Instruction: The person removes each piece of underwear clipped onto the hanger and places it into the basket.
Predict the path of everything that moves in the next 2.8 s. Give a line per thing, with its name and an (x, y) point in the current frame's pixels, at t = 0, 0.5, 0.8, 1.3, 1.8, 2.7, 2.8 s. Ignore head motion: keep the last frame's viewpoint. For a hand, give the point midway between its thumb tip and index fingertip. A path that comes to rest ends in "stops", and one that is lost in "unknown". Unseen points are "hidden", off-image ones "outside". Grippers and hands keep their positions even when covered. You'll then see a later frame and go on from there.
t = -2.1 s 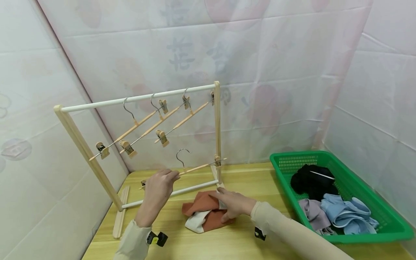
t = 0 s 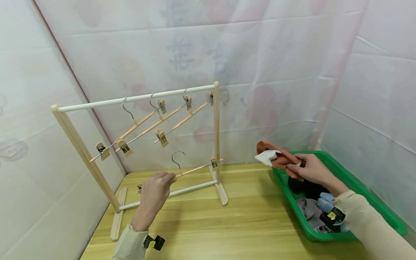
orange and white underwear: hidden (297, 167) (298, 175) (291, 179) (295, 183) hidden hidden
wooden clip hanger: hidden (180, 176) (180, 176) (179, 177) (178, 177) (162, 176) (157, 174)

